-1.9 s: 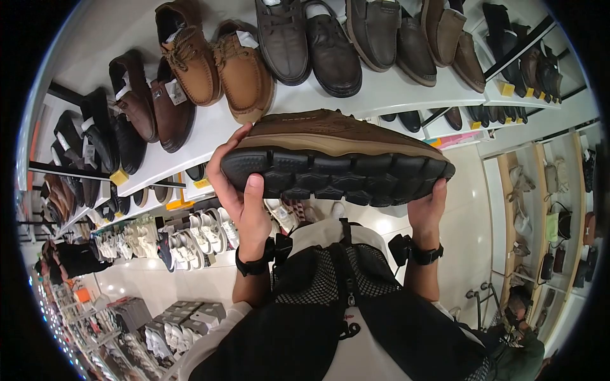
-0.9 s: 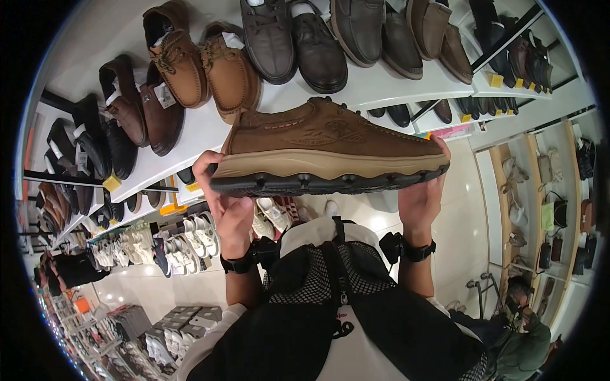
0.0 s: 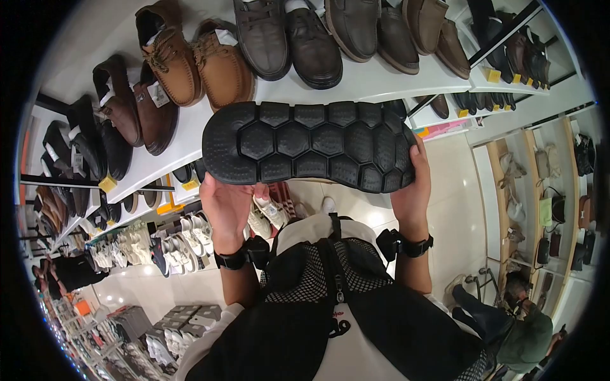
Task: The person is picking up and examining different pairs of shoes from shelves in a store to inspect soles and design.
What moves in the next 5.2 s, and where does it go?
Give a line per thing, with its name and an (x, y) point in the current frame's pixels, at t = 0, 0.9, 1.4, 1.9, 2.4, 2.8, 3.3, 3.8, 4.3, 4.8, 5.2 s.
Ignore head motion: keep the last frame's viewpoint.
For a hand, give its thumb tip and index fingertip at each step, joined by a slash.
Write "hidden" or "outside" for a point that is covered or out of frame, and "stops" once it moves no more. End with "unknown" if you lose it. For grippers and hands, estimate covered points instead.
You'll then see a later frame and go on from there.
brown lace-up shoe with tan midsole: (310, 146) (319, 148) (318, 147) (321, 151) (305, 160) (291, 134) (322, 118) (330, 119) (325, 125) (334, 138) (345, 175)
left hand: (197, 172)/(240, 158) (232, 160)/(240, 140) (264, 190)/(219, 134) (256, 173)/(215, 136) (278, 177)/(273, 151) (307, 193)/(267, 125) (332, 205)/(299, 141) (329, 201)/(296, 135) (325, 205)/(296, 139) (325, 212)/(303, 152) (323, 218)/(317, 176)
right hand: (417, 143)/(402, 127) (405, 171)/(416, 124) (429, 164)/(411, 117) (456, 160)/(417, 125) (405, 177)/(367, 140) (352, 209)/(361, 134) (329, 210)/(352, 141) (330, 206)/(352, 142) (330, 206)/(348, 141) (331, 219)/(340, 161) (333, 222)/(340, 187)

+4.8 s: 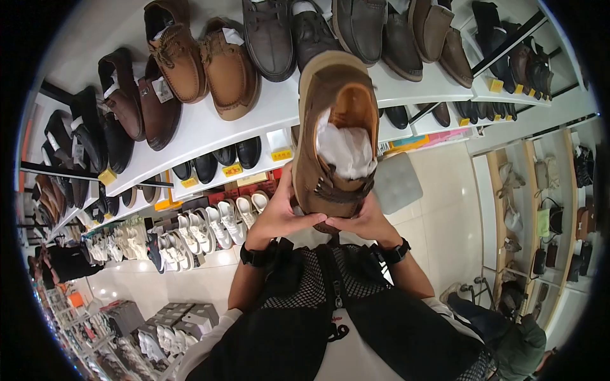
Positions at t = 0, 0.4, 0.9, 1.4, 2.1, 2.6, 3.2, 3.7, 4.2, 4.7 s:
brown lace-up shoe with tan midsole: (335, 141) (345, 180) (305, 169) (282, 150) (281, 138) (281, 142) (284, 137) stops
left hand: (324, 214)/(304, 154) (321, 221)/(316, 179) (317, 202)/(312, 182) (290, 149)/(269, 137) (282, 122)/(272, 112) (285, 127)/(274, 119) (296, 181)/(287, 172) (303, 213)/(302, 211) (351, 252)/(346, 254) (399, 225)/(392, 225)
right hand: (330, 221)/(340, 164) (330, 225)/(339, 191) (312, 208)/(324, 186) (297, 175)/(306, 150) (294, 163)/(294, 148) (286, 161)/(287, 142) (353, 190)/(353, 182) (377, 308)/(380, 306) (457, 220)/(454, 215) (462, 244)/(459, 243)

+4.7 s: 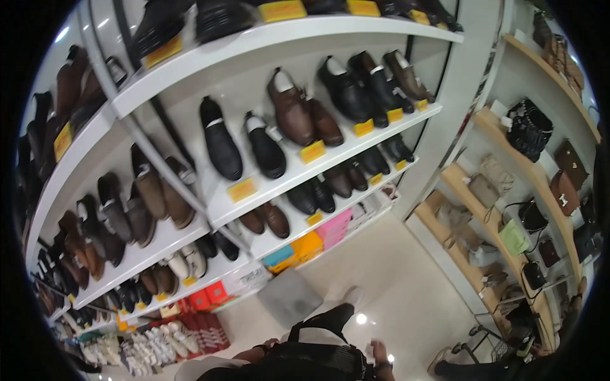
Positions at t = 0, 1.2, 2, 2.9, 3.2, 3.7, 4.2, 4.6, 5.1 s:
left hand: (281, 341)/(277, 341) (366, 281)/(363, 279) (351, 241)/(346, 242) (346, 240)/(344, 244) (369, 168)/(367, 166) (374, 112)/(367, 102) (361, 88)/(338, 72) (359, 88)/(338, 73) (361, 85)/(342, 69)
right hand: (375, 340)/(372, 339) (435, 234)/(433, 230) (401, 189)/(398, 188) (417, 208)/(415, 211) (411, 164)/(406, 163) (407, 126)/(400, 119) (393, 114)/(387, 110) (389, 112)/(384, 111) (378, 112)/(376, 105)

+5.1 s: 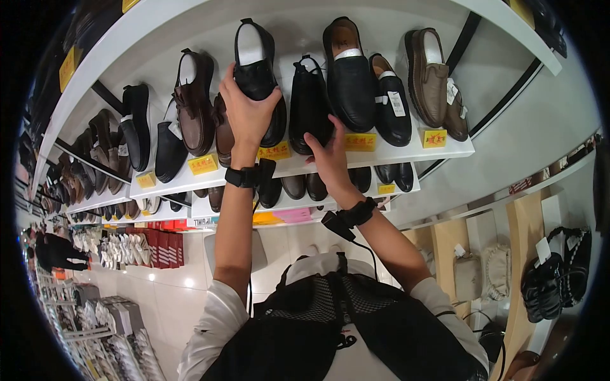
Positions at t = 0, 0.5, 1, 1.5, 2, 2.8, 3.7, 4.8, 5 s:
black leather lace-up shoe: (258, 83) (246, 97) (239, 137) (276, 124) (315, 102) (314, 113) stops
black leather lace-up shoe with white tag: (310, 107) (307, 110) (303, 115) (348, 163) (406, 181) (332, 167) (355, 190) (371, 205) (360, 196)
left hand: (276, 87)/(235, 61) (267, 103)/(218, 78) (261, 151)/(208, 129) (294, 140)/(240, 105) (329, 106)/(298, 72) (315, 221)/(298, 164) (263, 216)/(289, 175) (336, 266)/(336, 206) (302, 218)/(290, 172)
right hand: (305, 135)/(327, 115) (303, 138)/(328, 117) (300, 152)/(324, 122) (325, 231)/(364, 185) (362, 242)/(402, 205) (363, 222)/(380, 166) (419, 189)/(415, 171) (440, 190)/(422, 173) (421, 208)/(440, 193)

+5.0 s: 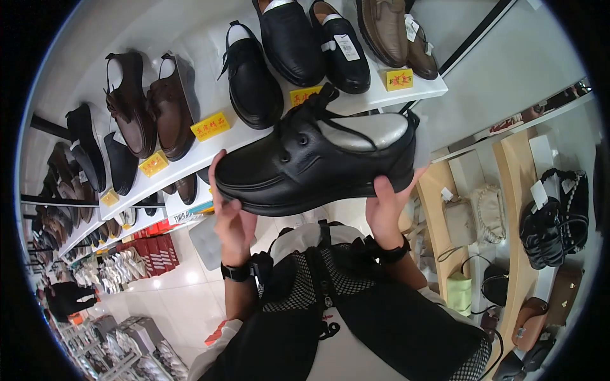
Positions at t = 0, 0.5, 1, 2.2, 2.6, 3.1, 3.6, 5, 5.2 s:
black leather lace-up shoe with white tag: (316, 160) (305, 159) (305, 164) (304, 158) (298, 173) (294, 171) (293, 170) (298, 156) (299, 154)
left hand: (249, 202)/(231, 150) (212, 195)/(213, 152) (201, 165)/(229, 169) (198, 194)/(214, 150) (181, 184)/(212, 160) (195, 167)/(225, 170) (197, 168)/(227, 170) (206, 188)/(194, 157) (209, 189)/(196, 157)
right hand: (393, 163)/(414, 141) (401, 182)/(400, 141) (385, 144)/(371, 126) (395, 188)/(405, 124) (396, 187)/(373, 130) (376, 150)/(354, 150) (374, 153)/(355, 145) (392, 189)/(399, 124) (398, 181)/(400, 123)

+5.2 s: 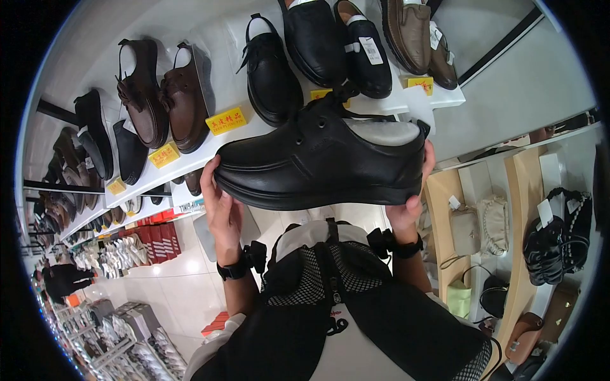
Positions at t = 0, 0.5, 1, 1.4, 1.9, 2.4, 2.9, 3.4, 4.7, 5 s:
black leather lace-up shoe: (273, 72) (273, 72) (273, 72) (273, 72) (273, 72) (273, 72) (273, 68) (264, 65) (190, 174) (198, 166)
black leather lace-up shoe with white tag: (321, 159) (346, 169) (293, 121) (300, 123) (304, 125) (341, 138) (327, 182) (342, 182) (248, 75) (253, 75)
left hand: (225, 188)/(211, 154) (269, 222)/(281, 162) (300, 196)/(266, 142) (306, 198)/(268, 138) (307, 196)/(269, 142) (259, 137)/(248, 107) (280, 51)/(257, 31) (264, 44)/(238, 40) (172, 194)/(162, 205) (181, 188)/(169, 197)
right hand: (419, 194)/(421, 134) (430, 130)/(402, 106) (308, 192)/(340, 117) (310, 192)/(344, 125) (310, 193)/(346, 125) (350, 209)/(376, 138) (356, 237)/(363, 179) (371, 236)/(373, 177) (257, 110)/(271, 68) (278, 148)/(281, 116)

